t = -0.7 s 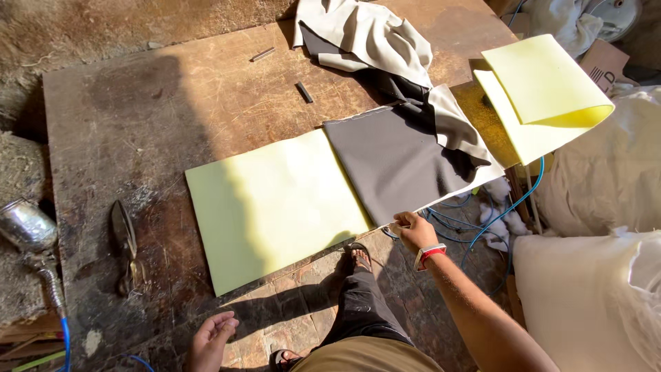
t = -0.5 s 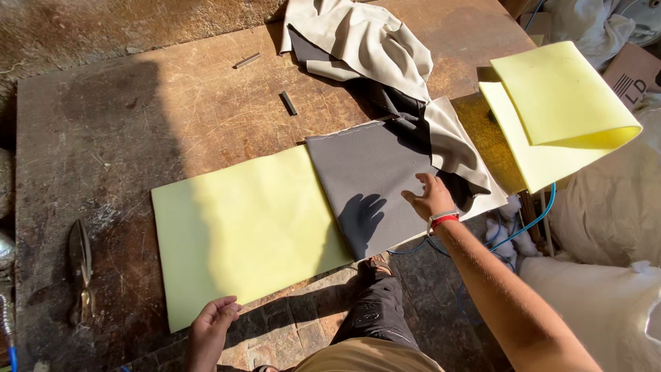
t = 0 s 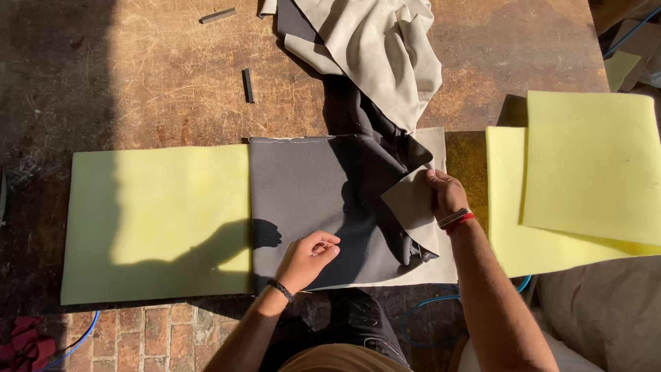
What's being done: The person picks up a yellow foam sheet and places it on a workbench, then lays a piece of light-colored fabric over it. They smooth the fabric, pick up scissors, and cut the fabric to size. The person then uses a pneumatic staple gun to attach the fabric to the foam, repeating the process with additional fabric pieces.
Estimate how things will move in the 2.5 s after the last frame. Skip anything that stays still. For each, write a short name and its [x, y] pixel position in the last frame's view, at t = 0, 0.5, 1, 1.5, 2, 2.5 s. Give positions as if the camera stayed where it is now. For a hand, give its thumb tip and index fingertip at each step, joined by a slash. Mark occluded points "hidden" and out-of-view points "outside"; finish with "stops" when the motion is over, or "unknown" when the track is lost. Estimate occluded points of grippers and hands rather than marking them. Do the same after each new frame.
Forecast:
cream fabric with dark grey backing: [374, 145] [365, 144] [376, 152] [361, 127] [321, 100] [257, 99]
left hand: [333, 248]/[333, 240] [407, 202]/[392, 195] [386, 214]/[361, 207] [360, 209]/[356, 207] [275, 225]/[259, 211] [190, 263]/[182, 259]
right hand: [431, 169]/[421, 168] [383, 174]/[403, 160] [425, 181]/[424, 177] [373, 155]/[356, 151] [326, 99]/[321, 84] [239, 62]/[247, 52]

